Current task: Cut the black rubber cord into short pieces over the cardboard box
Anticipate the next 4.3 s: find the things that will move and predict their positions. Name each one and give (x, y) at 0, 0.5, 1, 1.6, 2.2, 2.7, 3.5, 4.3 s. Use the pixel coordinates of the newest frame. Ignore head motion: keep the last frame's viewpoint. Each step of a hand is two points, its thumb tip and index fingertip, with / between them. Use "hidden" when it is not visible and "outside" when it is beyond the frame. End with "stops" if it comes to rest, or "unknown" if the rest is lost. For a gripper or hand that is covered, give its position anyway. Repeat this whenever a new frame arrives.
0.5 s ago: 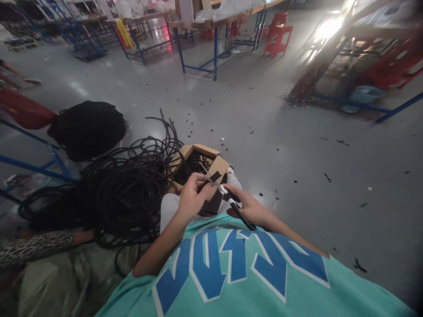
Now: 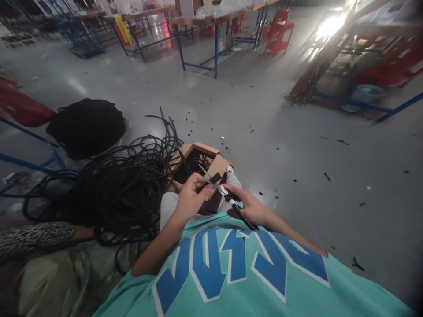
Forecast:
black-handled scissors: (229, 196) (228, 197) (229, 196) (230, 194) (237, 192) (236, 196) (228, 199) (227, 198)
black rubber cord: (206, 185) (208, 186) (201, 196) (188, 194) (204, 182) (201, 187) (206, 186) (205, 187)
left hand: (217, 184)/(208, 185) (214, 186)/(206, 184) (205, 198)/(212, 185) (199, 175)/(200, 165) (201, 169)/(203, 162) (205, 181)/(205, 174) (213, 187)/(204, 185) (214, 189)/(201, 190)

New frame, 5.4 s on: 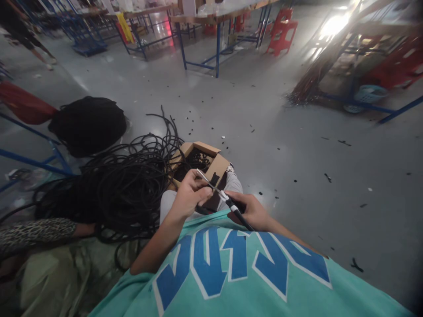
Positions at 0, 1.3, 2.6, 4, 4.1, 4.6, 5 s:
black rubber cord: (208, 188) (206, 191) (205, 189) (183, 172) (184, 170) (189, 185) (192, 191)
left hand: (212, 189)/(206, 177) (219, 201)/(217, 183) (213, 191)/(216, 179) (191, 149)/(186, 140) (190, 144)/(180, 132) (195, 165)/(194, 158) (201, 177)/(198, 175)
right hand: (229, 215)/(215, 198) (224, 220)/(212, 205) (225, 220)/(216, 209) (229, 213)/(222, 199) (230, 214)/(223, 200) (230, 213)/(224, 199) (231, 213)/(221, 194)

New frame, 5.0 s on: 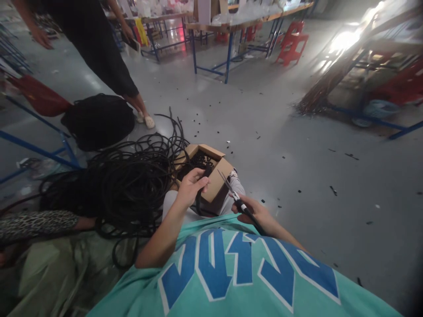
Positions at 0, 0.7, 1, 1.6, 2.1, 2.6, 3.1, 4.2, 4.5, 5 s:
black-handled scissors: (239, 202) (233, 200) (232, 199) (230, 201) (233, 198) (232, 198) (233, 200) (233, 203) (230, 206) (229, 206)
black rubber cord: (199, 192) (208, 186) (210, 186) (207, 194) stops
left hand: (209, 178)/(206, 177) (216, 183)/(211, 182) (215, 182)/(211, 183) (215, 184)/(209, 185) (216, 183)/(209, 184) (217, 185)/(209, 185) (216, 185)/(210, 186) (218, 188)/(214, 175) (213, 206)/(222, 186) (214, 205)/(219, 191)
right hand: (237, 217)/(227, 197) (228, 212)/(220, 191) (227, 212)/(222, 190) (226, 215)/(217, 191) (229, 210)/(221, 187) (229, 210)/(221, 187) (230, 214)/(220, 189) (234, 215)/(221, 196) (232, 224)/(218, 213) (232, 228)/(220, 215)

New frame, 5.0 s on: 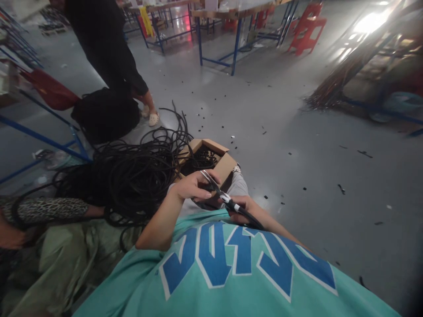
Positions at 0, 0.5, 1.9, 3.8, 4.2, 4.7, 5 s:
black-handled scissors: (228, 200) (234, 193) (234, 195) (226, 205) (227, 205) (229, 201) (230, 201)
black rubber cord: (207, 188) (196, 184) (202, 178) (207, 190) (207, 190) (209, 187) (212, 187)
left hand: (212, 198)/(218, 185) (211, 183)/(215, 174) (209, 173)/(209, 171) (211, 204)/(219, 185) (213, 203)/(217, 188) (214, 197)/(224, 182) (221, 194)/(225, 184)
right hand: (230, 220)/(219, 208) (230, 209)/(223, 195) (230, 210)/(225, 189) (224, 223)/(215, 211) (225, 223)/(216, 210) (227, 220)/(219, 208) (229, 217)/(221, 205)

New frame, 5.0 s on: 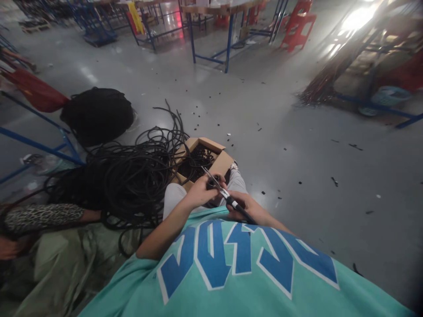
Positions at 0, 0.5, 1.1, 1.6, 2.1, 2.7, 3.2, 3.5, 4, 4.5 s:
black-handled scissors: (229, 198) (230, 197) (230, 196) (231, 197) (235, 198) (232, 195) (240, 192) (245, 195) (237, 188) (237, 190)
black rubber cord: (210, 186) (210, 184) (211, 184) (205, 190) (205, 187) (208, 189) (189, 171) (194, 162) (203, 177) (207, 183)
left hand: (220, 192)/(223, 182) (219, 183)/(221, 183) (217, 186)/(219, 182) (211, 177)/(219, 175) (216, 173)/(220, 175) (223, 175)/(224, 177) (197, 138)/(198, 137) (194, 128)/(199, 135) (197, 157)/(201, 161) (207, 173)/(209, 170)
right hand: (228, 215)/(220, 203) (230, 215)/(219, 203) (232, 216)/(219, 204) (232, 217)/(221, 206) (239, 217)/(222, 201) (231, 214)/(223, 203) (236, 208)/(231, 196) (239, 206)/(234, 195) (231, 200)/(228, 190) (230, 204)/(226, 189)

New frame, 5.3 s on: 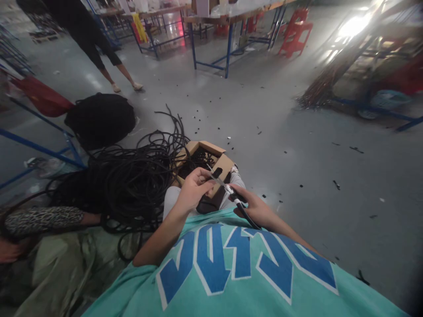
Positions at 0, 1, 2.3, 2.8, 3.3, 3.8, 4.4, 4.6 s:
black rubber cord: (208, 183) (209, 188) (202, 195) (197, 193) (189, 183) (193, 180) (199, 176) (201, 180)
left hand: (217, 181)/(210, 177) (218, 185)/(213, 173) (216, 193)/(223, 182) (213, 189)/(215, 177) (201, 159)/(201, 157) unknown
right hand: (239, 211)/(225, 187) (237, 212)/(220, 195) (227, 219)/(229, 213) (225, 217)/(220, 209) (230, 211)/(224, 200) (231, 207)/(228, 197) (229, 201)/(227, 191) (230, 204)/(226, 191)

